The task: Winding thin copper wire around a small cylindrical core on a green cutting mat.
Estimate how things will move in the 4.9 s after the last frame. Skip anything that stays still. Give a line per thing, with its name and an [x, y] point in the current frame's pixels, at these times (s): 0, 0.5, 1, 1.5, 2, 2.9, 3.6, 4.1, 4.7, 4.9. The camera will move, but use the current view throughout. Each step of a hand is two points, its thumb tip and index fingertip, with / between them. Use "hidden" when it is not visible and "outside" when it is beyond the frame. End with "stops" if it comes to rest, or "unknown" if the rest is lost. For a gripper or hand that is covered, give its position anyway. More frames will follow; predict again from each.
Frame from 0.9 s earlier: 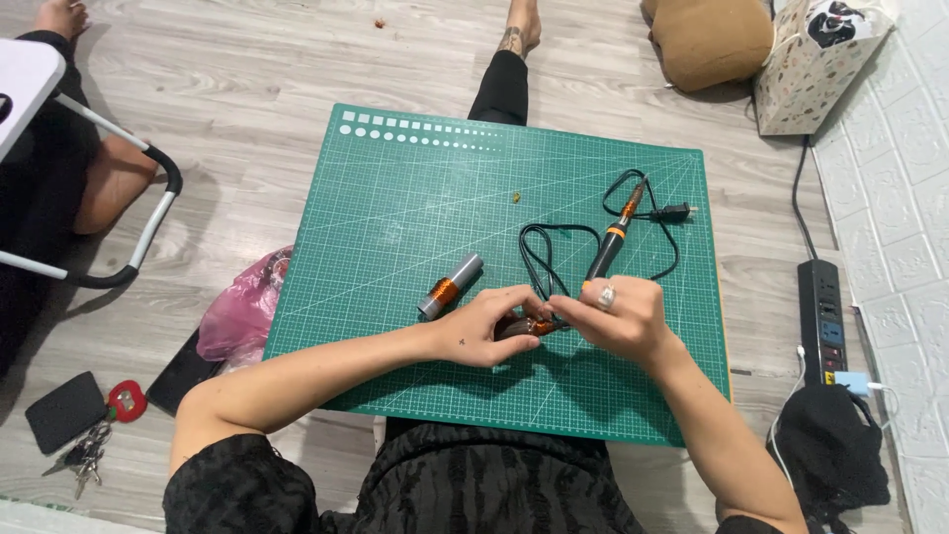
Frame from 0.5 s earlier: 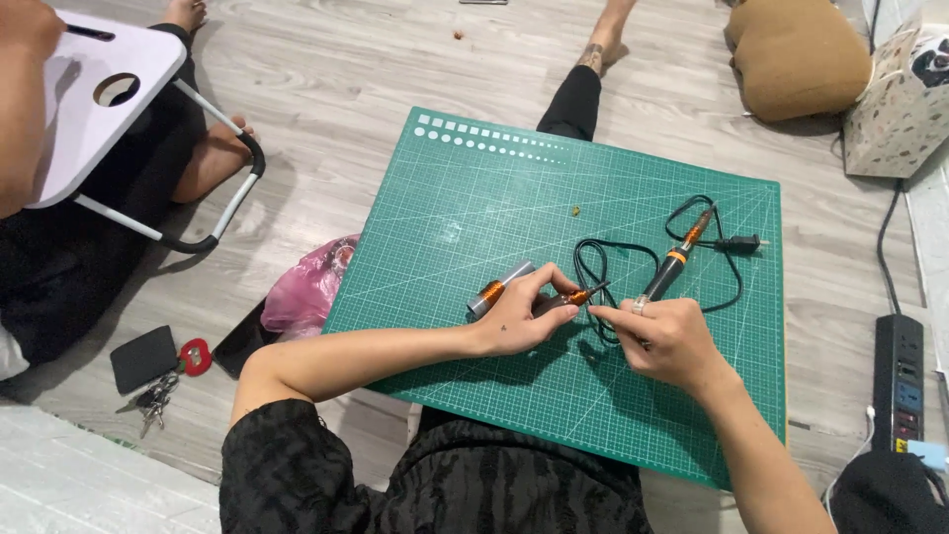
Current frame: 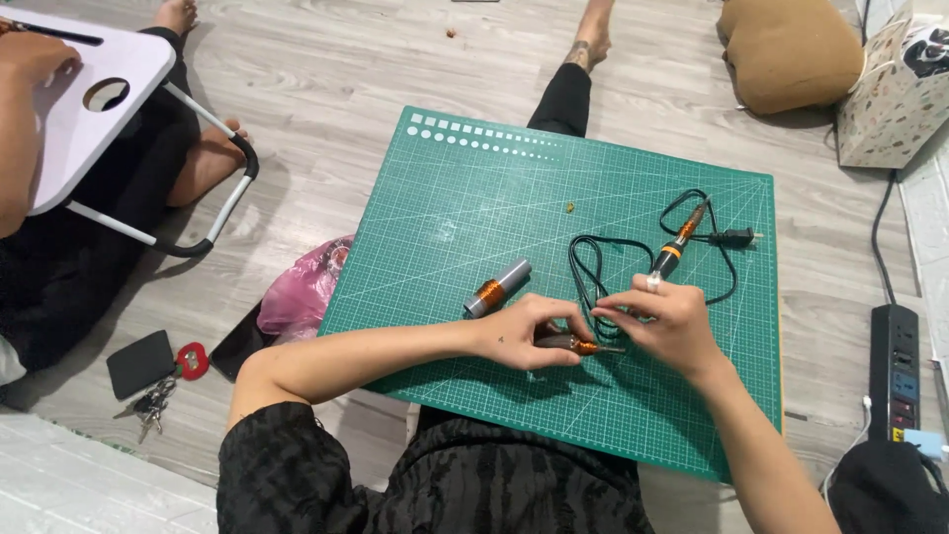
small screwdriver-like core wound with copper wire: [575, 344] [568, 311] [567, 309] [580, 350] [567, 302] [571, 313] [573, 338] [559, 290] stops
left hand: [578, 357]/[587, 338] [576, 322]/[578, 304] [570, 319]/[574, 300] [576, 370]/[591, 317] [577, 318]/[577, 297] [583, 328]/[587, 308] [578, 355]/[583, 330] [566, 303]/[570, 281] [563, 295]/[561, 273] [565, 295]/[564, 274]

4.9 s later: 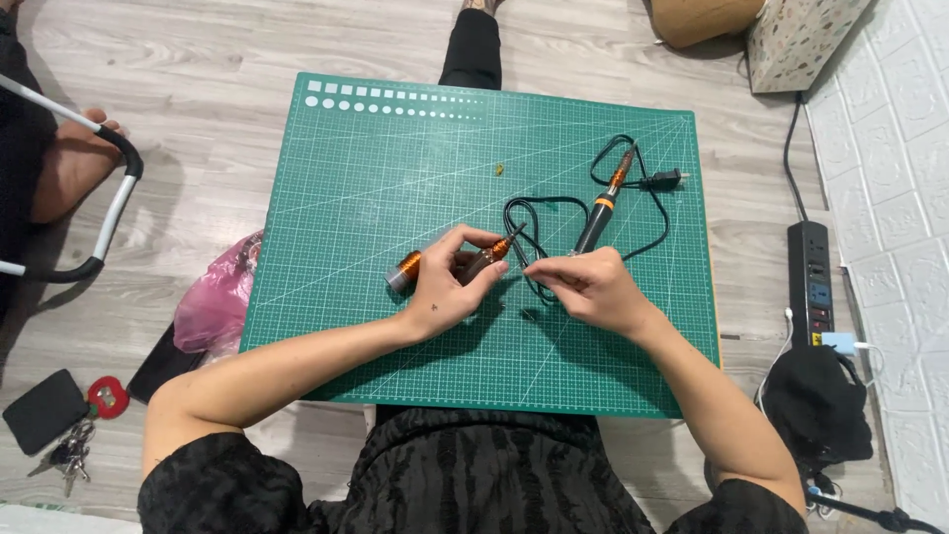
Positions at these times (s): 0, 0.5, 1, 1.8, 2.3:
small screwdriver-like core wound with copper wire: [491, 255] [516, 311] [503, 282] [519, 315] [502, 266]
left hand: [503, 262]/[500, 240] [518, 330]/[527, 267] [512, 293]/[511, 274] [525, 332]/[525, 295] [515, 275]/[509, 257]
right hand: [538, 273]/[526, 271] [532, 279]/[534, 276] [531, 291]/[537, 296] [537, 290]/[547, 292] [546, 274]/[546, 281]

